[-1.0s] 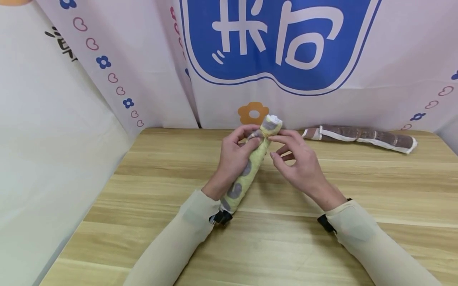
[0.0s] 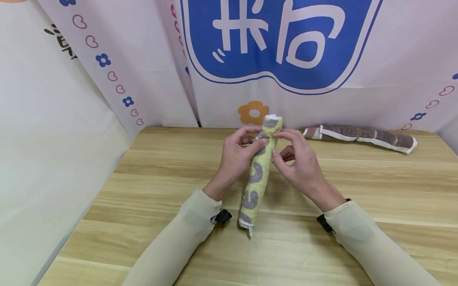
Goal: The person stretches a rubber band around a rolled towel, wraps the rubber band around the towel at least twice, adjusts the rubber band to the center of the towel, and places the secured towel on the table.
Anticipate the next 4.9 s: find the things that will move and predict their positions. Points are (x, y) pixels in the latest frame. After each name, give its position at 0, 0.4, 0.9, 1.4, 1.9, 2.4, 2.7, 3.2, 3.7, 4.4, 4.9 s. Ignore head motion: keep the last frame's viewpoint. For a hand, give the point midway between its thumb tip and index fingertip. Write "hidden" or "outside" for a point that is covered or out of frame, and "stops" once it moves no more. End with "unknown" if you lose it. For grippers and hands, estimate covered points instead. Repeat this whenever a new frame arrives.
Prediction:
rolled yellow and gray towel: (260, 172) (260, 172) (260, 176) (260, 176) (260, 178) (259, 180) (259, 180) (258, 178) (262, 179) (256, 193) (257, 188)
thin orange rubber band: (270, 134) (271, 134) (274, 142) (274, 143) (274, 148) (273, 149) (273, 148) (272, 147) (274, 147) (262, 156) (260, 157)
left hand: (259, 135) (258, 136) (263, 142) (264, 143) (263, 142) (262, 143) (262, 143) (261, 141) (261, 140) (260, 146) (255, 140)
right hand: (269, 145) (270, 143) (273, 145) (272, 147) (273, 153) (271, 157) (271, 157) (265, 152) (269, 153) (261, 162) (259, 162)

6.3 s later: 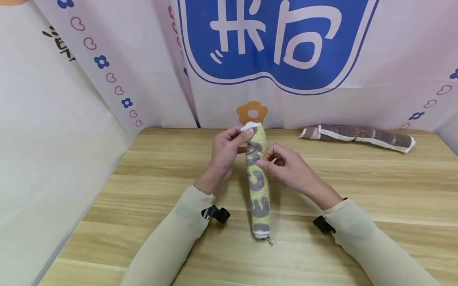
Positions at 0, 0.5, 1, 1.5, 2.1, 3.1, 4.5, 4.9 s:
rolled yellow and gray towel: (258, 180) (259, 181) (258, 181) (257, 185) (272, 181) (275, 184) (269, 180) (270, 180)
thin orange rubber band: (257, 154) (261, 154) (258, 155) (256, 161) (268, 156) (260, 162) (259, 158) (260, 155)
left hand: (246, 131) (253, 136) (254, 142) (251, 141) (255, 141) (252, 147) (252, 141) (252, 143)
right hand: (255, 163) (257, 163) (256, 161) (252, 172) (260, 160) (255, 165) (256, 163) (255, 161)

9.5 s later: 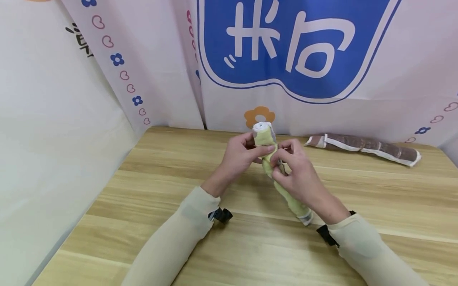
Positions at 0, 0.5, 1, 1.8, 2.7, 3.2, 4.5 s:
rolled yellow and gray towel: (276, 176) (274, 182) (274, 172) (272, 170) (270, 177) (271, 178) (268, 168)
right hand: (269, 167) (263, 169) (259, 167) (265, 163) (260, 167) (262, 171) (262, 156)

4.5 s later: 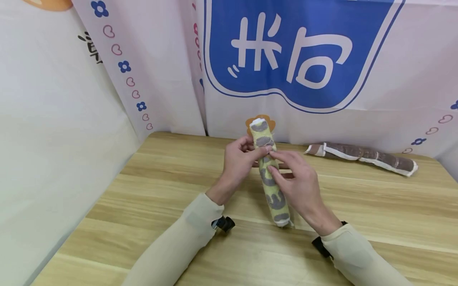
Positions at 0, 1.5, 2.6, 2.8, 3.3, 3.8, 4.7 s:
right hand: (263, 162) (265, 172) (264, 167) (267, 172) (267, 177) (270, 167) (262, 167)

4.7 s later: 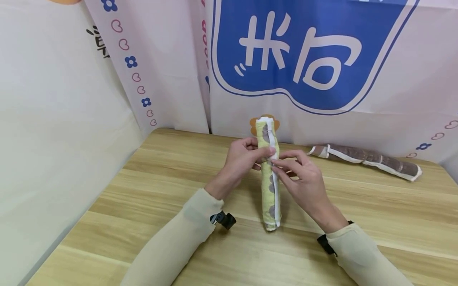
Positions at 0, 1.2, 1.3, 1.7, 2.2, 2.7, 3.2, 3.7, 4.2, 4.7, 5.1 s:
rolled yellow and gray towel: (270, 174) (275, 172) (274, 173) (271, 171) (269, 169) (268, 171) (269, 167) (273, 164) (271, 167) (270, 169) (267, 161)
right hand: (267, 166) (277, 168) (278, 167) (270, 162) (270, 167) (272, 174) (264, 167) (272, 161) (269, 166) stops

